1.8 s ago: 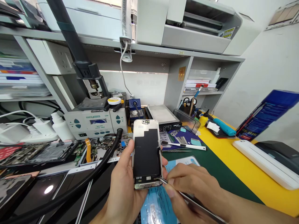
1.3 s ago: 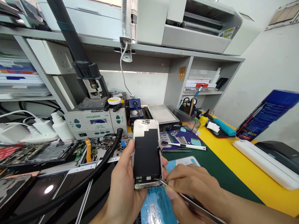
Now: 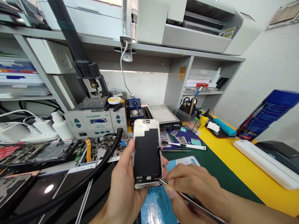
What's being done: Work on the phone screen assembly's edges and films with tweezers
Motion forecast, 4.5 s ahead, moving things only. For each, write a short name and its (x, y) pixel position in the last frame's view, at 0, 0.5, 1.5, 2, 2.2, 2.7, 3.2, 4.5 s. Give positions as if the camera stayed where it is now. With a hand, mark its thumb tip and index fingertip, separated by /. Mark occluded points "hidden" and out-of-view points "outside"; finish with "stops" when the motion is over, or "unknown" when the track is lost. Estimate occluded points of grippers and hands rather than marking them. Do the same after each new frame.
curved metal tweezers: (192, 201) (191, 201) (191, 202) (192, 201) (193, 201) (192, 201) (192, 202) (183, 202)
right hand: (172, 189)/(171, 195) (172, 185)/(170, 192) (172, 185)/(170, 192) (172, 184)/(169, 189) (173, 188)/(172, 193) (173, 185)/(170, 191) (173, 188)/(170, 194) (172, 191)/(172, 196)

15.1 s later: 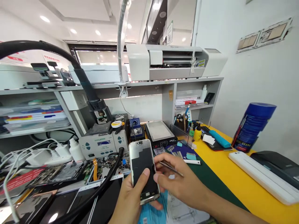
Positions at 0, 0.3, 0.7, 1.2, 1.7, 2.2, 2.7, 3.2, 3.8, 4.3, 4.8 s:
phone screen assembly: (144, 171) (144, 171) (142, 173) (143, 177) (144, 174) (137, 171) (136, 173) (139, 171) (136, 172) (136, 174) (137, 175)
curved metal tweezers: (170, 168) (170, 168) (171, 172) (175, 180) (176, 179) (193, 173) (182, 191) (185, 173) (178, 185) (183, 201) (178, 191)
left hand: (151, 167)/(157, 169) (154, 171)/(159, 171) (155, 172)/(157, 174) (153, 174)/(156, 182) (152, 172)/(154, 177) (146, 168)/(149, 171) (145, 170)/(147, 172) (149, 167)/(153, 168) (144, 166)/(150, 172) (151, 177)/(150, 171) (151, 176)/(153, 173)
right hand: (155, 174)/(153, 168) (152, 166)/(155, 167) (152, 175)/(155, 172) (157, 182)/(154, 180) (156, 177)/(153, 177) (176, 166)/(165, 159) (165, 189)/(158, 182) (168, 171)/(161, 165) (161, 192)/(152, 189) (169, 195)/(156, 196) (164, 186)/(152, 188)

